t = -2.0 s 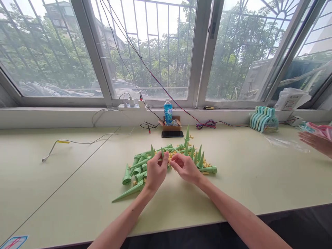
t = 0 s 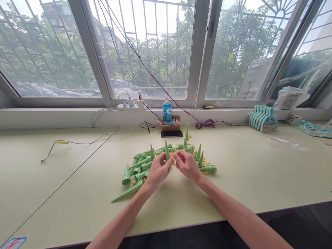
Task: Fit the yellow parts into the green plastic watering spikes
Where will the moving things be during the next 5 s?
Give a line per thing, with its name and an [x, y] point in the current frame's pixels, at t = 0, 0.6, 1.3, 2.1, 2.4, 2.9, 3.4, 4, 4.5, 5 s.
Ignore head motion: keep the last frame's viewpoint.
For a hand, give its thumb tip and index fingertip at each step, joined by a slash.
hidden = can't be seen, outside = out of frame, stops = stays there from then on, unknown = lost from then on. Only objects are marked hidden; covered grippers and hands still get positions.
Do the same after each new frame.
right hand: [174, 154]/[175, 161] [175, 153]/[180, 165] [175, 153]/[179, 162] [174, 154]/[177, 161] [175, 152]/[180, 164] [174, 154]/[177, 162] [175, 153]/[181, 164] stops

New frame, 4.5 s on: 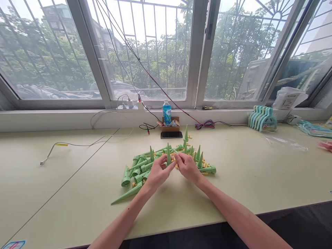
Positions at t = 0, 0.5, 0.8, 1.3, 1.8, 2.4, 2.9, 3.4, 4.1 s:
green plastic watering spike: [169, 156] [170, 157] [170, 156] [168, 155] [169, 155] [170, 156] [170, 154] [169, 160] [168, 167]
left hand: [178, 161]/[178, 158] [178, 163]/[178, 161] [178, 162]/[177, 161] [177, 159]/[172, 162] [178, 161]/[171, 162] [179, 162]/[175, 161] [177, 161]/[176, 158] [175, 161]/[176, 159] [175, 162]/[176, 165]

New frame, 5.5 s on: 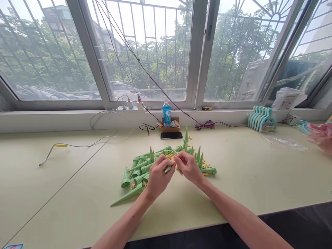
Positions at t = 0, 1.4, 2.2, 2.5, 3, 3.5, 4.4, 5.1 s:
green plastic watering spike: [168, 168] [165, 163] [166, 163] [166, 164] [166, 163] [165, 157] [164, 162] [172, 161]
left hand: [174, 164]/[174, 168] [174, 162]/[175, 160] [174, 162]/[176, 163] [174, 162]/[175, 162] [173, 162]/[175, 163] [171, 159]/[170, 158] stops
right hand: [174, 158]/[178, 163] [175, 155]/[176, 160] [174, 157]/[177, 162] [174, 156]/[177, 162] [173, 157]/[177, 163] [173, 156]/[176, 162] [169, 165]/[168, 161] [171, 163]/[177, 168]

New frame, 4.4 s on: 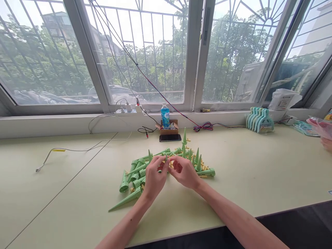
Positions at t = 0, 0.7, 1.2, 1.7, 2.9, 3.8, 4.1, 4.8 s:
green plastic watering spike: [163, 165] [171, 163] [171, 167] [169, 170] [176, 138] [175, 146] [176, 147] [177, 144]
left hand: [169, 161]/[172, 160] [168, 161]/[171, 159] [160, 159]/[166, 161] [161, 160]/[167, 164] [168, 162]/[171, 167] [169, 163]/[172, 170] [170, 163]/[172, 171] [182, 183]/[180, 191]
right hand: [168, 168]/[168, 163] [171, 166]/[177, 171] [168, 172]/[176, 176] [167, 174]/[170, 180] [174, 135]/[174, 136] [177, 145]/[176, 145] [177, 147]/[176, 144] [166, 153]/[167, 155]

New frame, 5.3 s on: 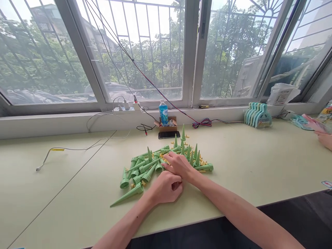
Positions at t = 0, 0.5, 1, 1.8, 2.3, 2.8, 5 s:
green plastic watering spike: [129, 195] [129, 195] [129, 195] [128, 195] [138, 166] [165, 155] [182, 165]
right hand: [164, 164]/[166, 161] [163, 167]/[166, 162] [165, 169]/[165, 163] [140, 192]/[139, 186] [147, 173]/[148, 168] [170, 163]/[168, 158] unknown

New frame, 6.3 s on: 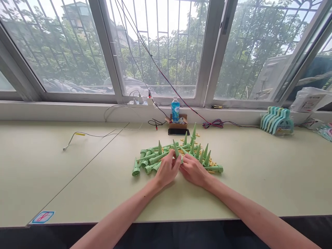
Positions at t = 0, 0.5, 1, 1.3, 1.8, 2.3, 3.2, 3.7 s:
left hand: [181, 156]/[177, 161] [180, 156]/[176, 161] [177, 153]/[174, 158] [176, 152]/[173, 157] [179, 152]/[178, 155] [177, 150]/[178, 152] [182, 153]/[179, 155] [182, 155]/[179, 156]
right hand: [181, 165]/[179, 169] [182, 164]/[181, 169] [185, 163]/[179, 163] [186, 161]/[179, 156] [186, 158]/[179, 152] [186, 155]/[180, 150] [184, 155]/[180, 155] [186, 154]/[182, 155]

